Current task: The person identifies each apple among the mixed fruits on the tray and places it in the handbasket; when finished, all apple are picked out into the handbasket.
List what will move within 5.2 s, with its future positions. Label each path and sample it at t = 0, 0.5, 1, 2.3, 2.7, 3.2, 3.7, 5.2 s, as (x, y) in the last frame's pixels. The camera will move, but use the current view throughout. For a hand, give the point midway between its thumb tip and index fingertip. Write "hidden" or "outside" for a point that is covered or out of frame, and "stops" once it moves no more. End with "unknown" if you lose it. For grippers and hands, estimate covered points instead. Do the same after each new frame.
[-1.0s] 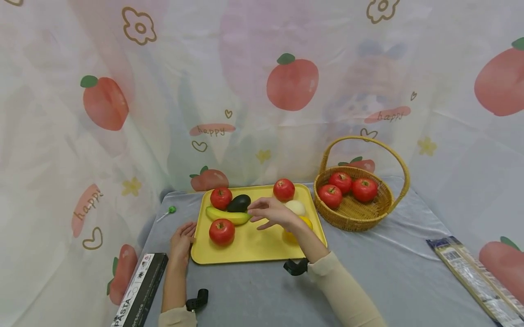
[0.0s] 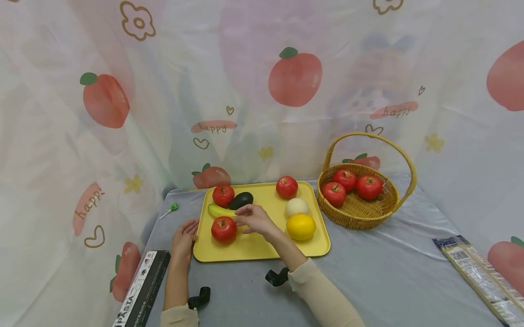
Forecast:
red apple: (224, 230) (224, 230) (221, 234) (221, 239) (221, 239) (224, 237) (228, 233) (256, 220)
right hand: (245, 216) (240, 218) (234, 223) (231, 227) (232, 227) (237, 225) (241, 222) (268, 209)

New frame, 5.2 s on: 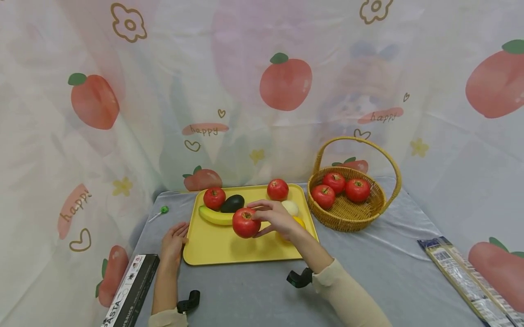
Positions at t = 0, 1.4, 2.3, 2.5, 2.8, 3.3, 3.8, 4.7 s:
red apple: (246, 223) (282, 205) (309, 199) (316, 198) (324, 196) (335, 200) (336, 202) (327, 203)
red apple: (334, 183) (334, 183) (334, 183) (334, 183) (334, 183) (334, 183) (334, 183) (345, 180)
red apple: (357, 190) (357, 190) (357, 190) (357, 190) (357, 190) (357, 190) (357, 190) (367, 194)
right hand: (258, 211) (294, 194) (321, 189) (328, 189) (336, 185) (345, 188) (346, 193) (337, 198)

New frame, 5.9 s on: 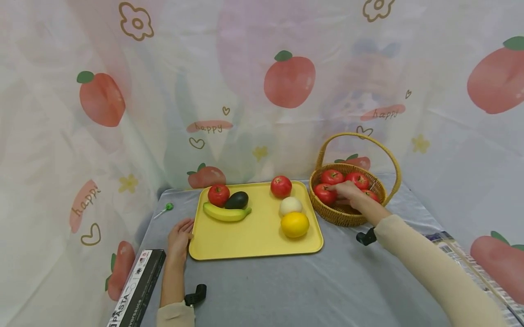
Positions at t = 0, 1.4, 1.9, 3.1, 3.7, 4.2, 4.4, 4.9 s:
right hand: (338, 188) (305, 173) (296, 174) (290, 181) stops

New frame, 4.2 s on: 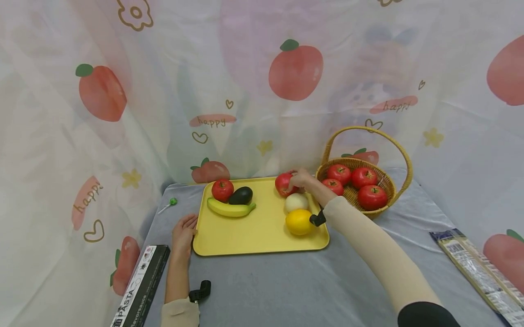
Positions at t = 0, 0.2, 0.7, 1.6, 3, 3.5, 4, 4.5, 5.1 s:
red apple: (286, 184) (287, 185) (288, 188) (288, 187) (291, 184) (295, 182) (302, 181) (318, 181) (336, 181)
right hand: (296, 183) (294, 183) (296, 181) (297, 181) (302, 175) (306, 173) (314, 172) (329, 171) (348, 171)

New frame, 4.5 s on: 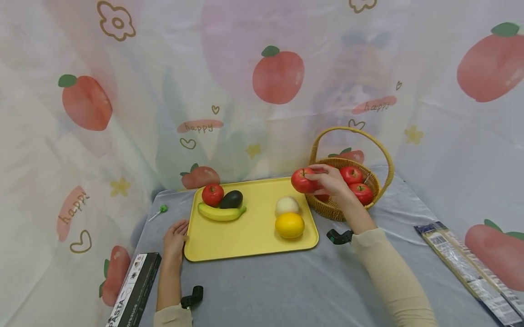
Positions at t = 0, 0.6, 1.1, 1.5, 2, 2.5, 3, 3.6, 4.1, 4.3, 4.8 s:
red apple: (305, 181) (322, 181) (332, 184) (335, 187) (338, 193) (340, 197) stops
right hand: (316, 171) (333, 170) (339, 174) (342, 177) (342, 185) (343, 191) (343, 189) (321, 175) (293, 173) (285, 174) (266, 182)

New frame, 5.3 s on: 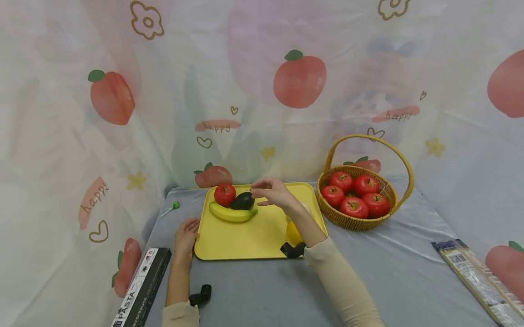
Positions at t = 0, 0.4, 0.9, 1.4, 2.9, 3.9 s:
dark green avocado: (243, 201) (243, 201) (243, 201) (243, 201) (252, 205) (252, 208)
right hand: (261, 189) (249, 188) (240, 182) stops

